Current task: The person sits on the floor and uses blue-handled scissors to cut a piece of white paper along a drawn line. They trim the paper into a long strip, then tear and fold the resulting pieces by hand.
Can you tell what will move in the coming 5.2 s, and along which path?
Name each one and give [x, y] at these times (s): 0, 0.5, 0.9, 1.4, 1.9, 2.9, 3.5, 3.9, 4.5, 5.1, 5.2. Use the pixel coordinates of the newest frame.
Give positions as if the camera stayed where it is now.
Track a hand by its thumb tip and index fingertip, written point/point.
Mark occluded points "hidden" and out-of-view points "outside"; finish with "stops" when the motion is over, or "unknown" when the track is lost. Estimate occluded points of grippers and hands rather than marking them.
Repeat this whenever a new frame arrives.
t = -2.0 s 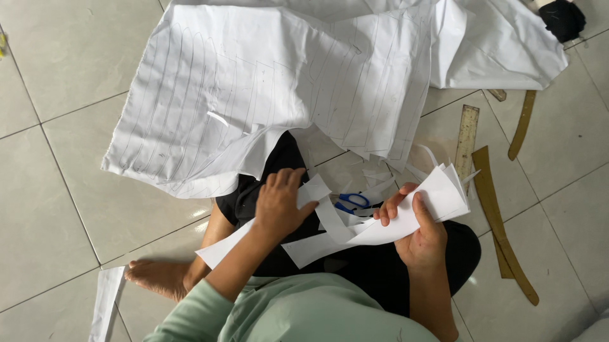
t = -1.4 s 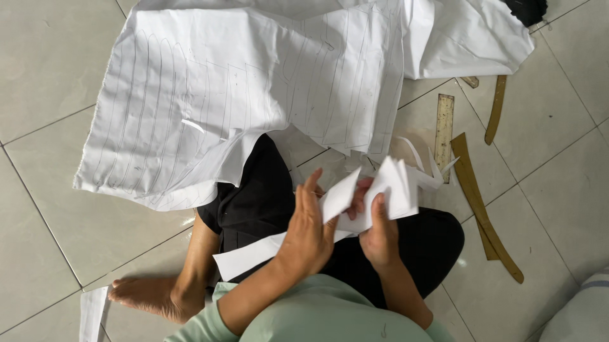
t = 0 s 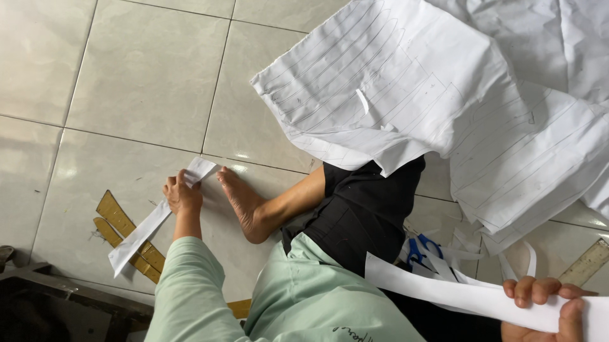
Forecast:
stack of white cut strips: [495, 302] [503, 306] [517, 318] [525, 324] [512, 315] outside outside outside outside outside outside
white cut strip with pencil marks: [160, 214] [255, 147] [466, 206] [567, 246] [586, 307] [535, 310] outside outside hidden hidden hidden
left hand: [196, 184]/[186, 172] [256, 122]/[259, 131] [430, 162]/[443, 170] [502, 215]/[501, 208] [593, 294]/[582, 289] [448, 178]/[454, 184] outside outside outside outside outside
right hand: [576, 301]/[561, 296] [576, 306]/[554, 296] [579, 318]/[554, 310] [584, 321]/[561, 315] [543, 314]/[523, 295] outside outside/[563, 314] outside/[545, 307] outside outside outside

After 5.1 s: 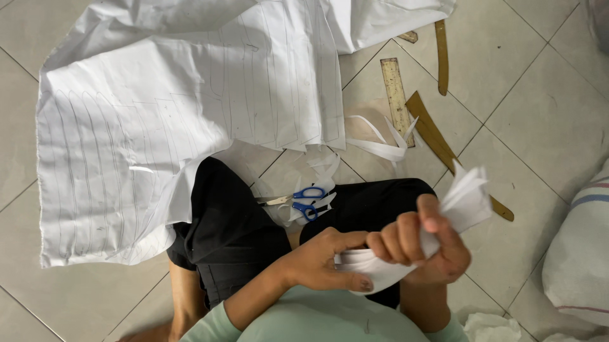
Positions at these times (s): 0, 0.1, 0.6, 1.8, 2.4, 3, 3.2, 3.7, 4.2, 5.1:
stack of white cut strips: [404, 255] [408, 253] [420, 244] [311, 176] [340, 194] [336, 227] [332, 226] [331, 236] [335, 228] [329, 223]
thin white scrap strip: [369, 125] [369, 125] hidden [430, 111] [307, 180] [322, 199] [325, 202] [332, 192] [350, 202] [353, 217]
left hand: [371, 279]/[381, 261] [373, 281]/[376, 274] [378, 290]/[386, 279] [309, 186]/[324, 179] [338, 198]/[336, 185] [332, 226]/[328, 179] [332, 223]/[319, 168] [336, 210]/[332, 208] [342, 219]/[344, 212] [345, 220]/[346, 214]
right hand: [440, 220]/[431, 234] [457, 203]/[454, 214] [420, 272]/[405, 281] [429, 112]/[426, 112] [343, 202]/[334, 200] [341, 239]/[357, 244] [336, 229]/[348, 233] [340, 201]/[343, 191] [349, 203]/[345, 203] [350, 216]/[355, 211]

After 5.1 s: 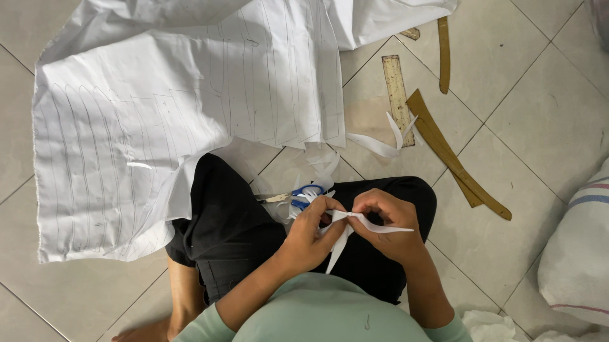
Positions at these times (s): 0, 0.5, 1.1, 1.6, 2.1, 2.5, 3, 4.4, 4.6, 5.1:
stack of white cut strips: [325, 223] [330, 236] [338, 251] [354, 268] [360, 261] [357, 248] [352, 277] [349, 288] [346, 281] [349, 268]
thin white scrap strip: [350, 217] [351, 209] [351, 236] [368, 249] [378, 249] [388, 249] [360, 260] [362, 262] [358, 252] [353, 241]
left hand: [342, 221]/[343, 214] [344, 207]/[349, 208] [338, 237]/[344, 227] [334, 270]/[326, 263] [323, 265]/[314, 257] [312, 279]/[318, 275] [309, 270]/[317, 261] [330, 276]/[342, 245] [333, 265]/[336, 233] [330, 242]/[343, 236]
right hand: [347, 217]/[352, 212] [352, 202]/[351, 206] [344, 234]/[344, 237] [349, 261]/[351, 254] [366, 275]/[359, 260] [376, 258]/[362, 241] [363, 277]/[375, 282] [344, 263]/[349, 253] [340, 266]/[346, 248] [334, 249]/[335, 242]

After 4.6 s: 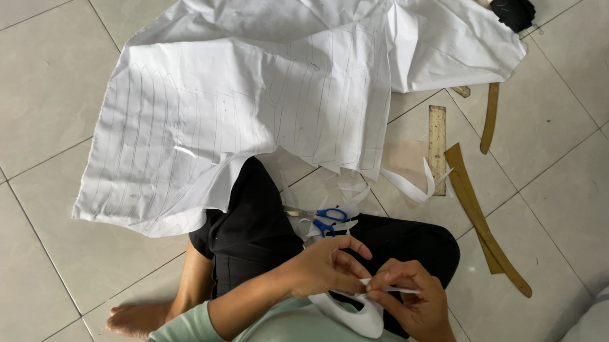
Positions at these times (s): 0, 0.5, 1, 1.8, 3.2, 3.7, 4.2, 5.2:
stack of white cut strips: [354, 314] [359, 301] [361, 267] [350, 271] [520, 320] stops
large white sheet with drawn lines: [259, 98] [259, 98] [259, 98] [259, 98] [264, 101] [297, 79] [284, 100] [280, 118]
worn straight ruler: [437, 150] [437, 150] [437, 150] [437, 150] [437, 150] [437, 150] [437, 145] [464, 193]
thin white scrap strip: [373, 287] [371, 274] [384, 266] [377, 323] [507, 314] stops
thin bent white scrap strip: [412, 191] [412, 191] [412, 191] [412, 191] [412, 191] [368, 201] hidden hidden
left hand: [365, 291]/[371, 261] [362, 268]/[375, 266] [359, 255]/[361, 255] [355, 284]/[357, 288] [230, 164]/[229, 178] [331, 158]/[339, 136] [286, 208]/[278, 182] [259, 149]/[249, 128]
right hand: [370, 294]/[381, 278] [369, 275]/[372, 269] [366, 276]/[374, 272] [355, 291]/[368, 253] [422, 210]/[446, 190] [366, 209]/[362, 205] [426, 179]/[443, 174] [468, 224]/[483, 217]

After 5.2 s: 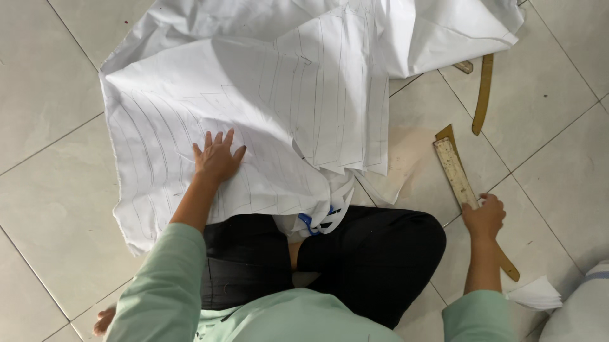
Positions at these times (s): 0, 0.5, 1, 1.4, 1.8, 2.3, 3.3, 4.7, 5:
large white sheet with drawn lines: [266, 109] [258, 112] [247, 124] [248, 127] [252, 122] [251, 127] [258, 132] [237, 146] [237, 146]
blue-handled scissors: [309, 219] [309, 219] [309, 219] [304, 207] [306, 211] [354, 218] [405, 235] [359, 268] [341, 296]
pointed white scrap strip: hidden hidden hidden hidden hidden [358, 231] [399, 238] [343, 253] [323, 232]
left hand: [245, 151]/[233, 129] [216, 220]/[233, 194] [136, 296]/[144, 252] [186, 293]/[197, 281] [154, 262]/[169, 268] [215, 265]/[216, 257] [241, 246]/[253, 232] [331, 266]/[354, 257] [318, 235]/[331, 238]
right hand: [461, 208]/[476, 200] [316, 200]/[319, 188] [314, 232]/[308, 209] [316, 220]/[311, 193] [318, 219]/[317, 209] [369, 232]/[363, 216] [396, 268]/[394, 252] [386, 322]/[342, 286] [376, 340]/[326, 295]

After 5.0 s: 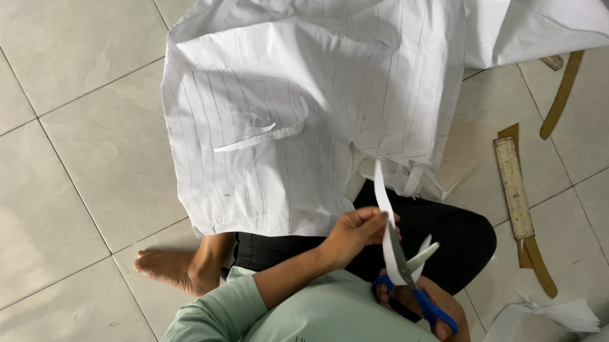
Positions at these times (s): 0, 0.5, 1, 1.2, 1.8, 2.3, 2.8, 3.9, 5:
large white sheet with drawn lines: [319, 109] [319, 109] [320, 110] [315, 110] [319, 112] [322, 114] [324, 117] [328, 119] [321, 125]
blue-handled scissors: [409, 277] [487, 285] [371, 215] [342, 213] [384, 235] [373, 244] [357, 255] [380, 251] [434, 231]
thin curved white scrap strip: [276, 135] [276, 135] [286, 177] [284, 194] [188, 245] [146, 239] stops
pointed white scrap strip: [386, 211] [380, 195] [386, 197] [386, 197] [386, 197] [386, 197] [386, 197] [386, 197] hidden
left hand: [383, 214]/[395, 219] [349, 186]/[355, 170] [286, 196]/[284, 171] [287, 217]/[278, 190] [217, 260]/[217, 255] [223, 226]/[234, 246] [200, 232]/[199, 222] [192, 234]/[194, 226] [227, 256]/[227, 256]
right hand: [446, 327]/[382, 275] [479, 312]/[462, 288] [344, 249]/[365, 224] [332, 237]/[352, 215] [381, 230]/[386, 228] [370, 241]/[379, 236] [360, 250]/[363, 247] [368, 259]/[374, 255] [404, 236]/[420, 230]

